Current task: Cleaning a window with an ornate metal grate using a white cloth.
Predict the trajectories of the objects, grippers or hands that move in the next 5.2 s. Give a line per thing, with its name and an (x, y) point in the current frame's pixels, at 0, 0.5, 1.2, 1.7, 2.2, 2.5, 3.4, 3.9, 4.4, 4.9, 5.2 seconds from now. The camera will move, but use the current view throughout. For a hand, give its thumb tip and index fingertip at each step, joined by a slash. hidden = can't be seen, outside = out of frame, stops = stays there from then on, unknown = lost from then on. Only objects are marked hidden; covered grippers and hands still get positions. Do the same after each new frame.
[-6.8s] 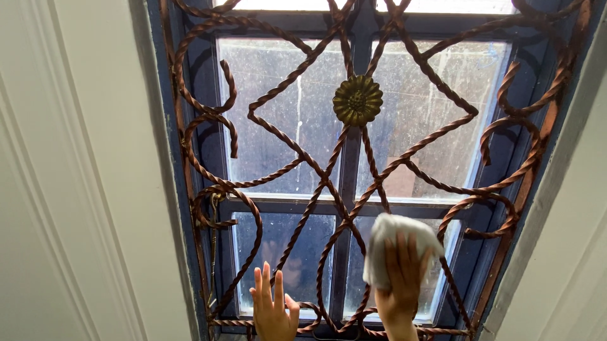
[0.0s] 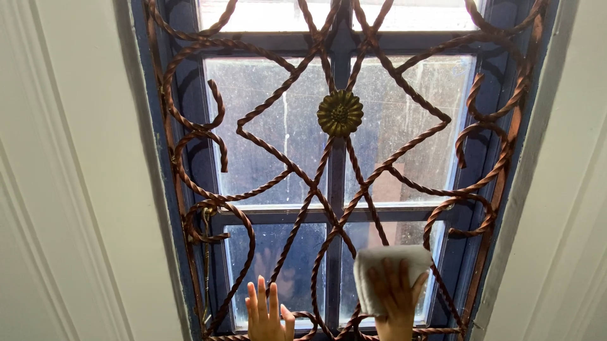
white cloth: (391, 278) (379, 258) (361, 226) (358, 251) (344, 255) (399, 201) (374, 238) (324, 280) (356, 236) (343, 264) (351, 251)
left hand: (280, 310)/(271, 283) (281, 310)/(272, 283) (282, 308)/(272, 283) (283, 307)/(273, 281) (281, 282)/(261, 258) (288, 230)/(261, 197) stops

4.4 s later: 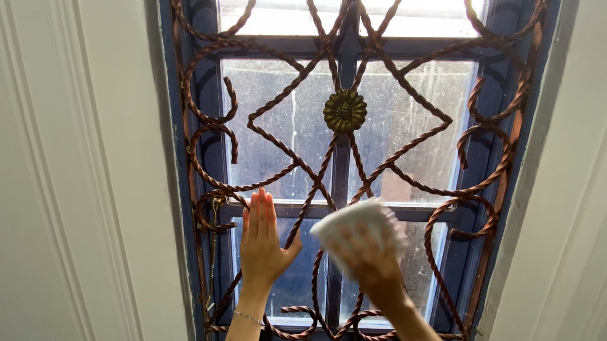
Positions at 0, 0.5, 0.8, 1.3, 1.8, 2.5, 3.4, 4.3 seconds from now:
white cloth: (358, 237) (344, 263) (352, 250) (366, 231) (340, 263) (396, 223) (347, 263) (341, 299)
left hand: (296, 230)/(265, 194) (296, 230)/(265, 194) (296, 228)/(268, 194) (298, 227)/(272, 194) (301, 227)/(273, 194) (299, 224)/(279, 193) (299, 224)/(283, 195) (298, 226)/(263, 194)
right hand: (351, 249)/(332, 237) (330, 286)/(318, 275) unknown

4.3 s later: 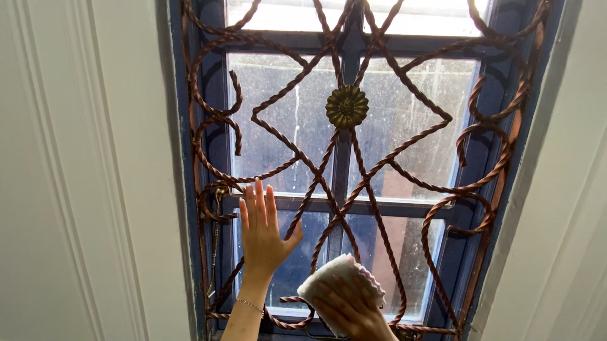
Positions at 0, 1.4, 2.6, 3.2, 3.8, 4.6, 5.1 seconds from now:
white cloth: (340, 292) (330, 300) (333, 291) (410, 168) (332, 290) (359, 219) (333, 290)
left hand: (300, 219)/(267, 187) (302, 214)/(268, 177) (303, 215)/(277, 180) (301, 213)/(276, 179) (301, 213)/(273, 178) (302, 214)/(269, 177) (302, 213)/(276, 177)
right hand: (329, 308)/(313, 297) (334, 274)/(313, 269) (334, 272)/(308, 274) (392, 186)/(383, 159) (328, 279)/(309, 280) (353, 231)/(335, 223) (334, 292)/(316, 295)

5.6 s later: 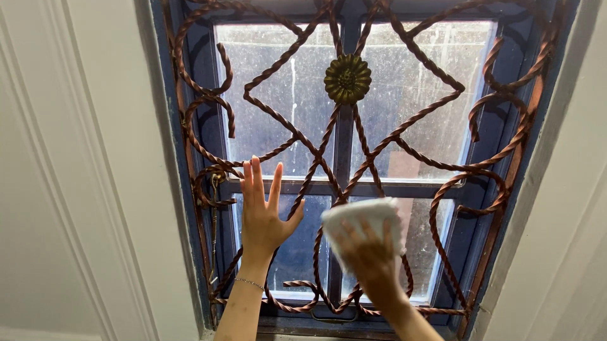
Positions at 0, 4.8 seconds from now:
left hand: (303, 200)/(278, 163) (267, 274)/(240, 255)

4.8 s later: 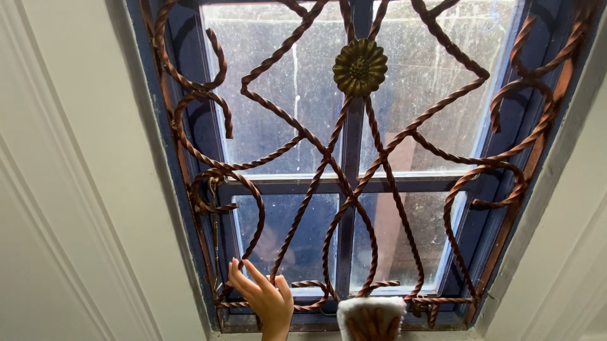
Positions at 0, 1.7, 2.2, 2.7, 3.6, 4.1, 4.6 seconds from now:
white cloth: hidden hidden (432, 291) (392, 296) (379, 229) (455, 150) (358, 272)
left hand: (273, 275)/(244, 260) (278, 279)/(249, 264) (277, 279)/(250, 262) (279, 279)/(249, 264) (323, 208)/(284, 164) (319, 205)/(280, 163) (318, 206)/(289, 167)

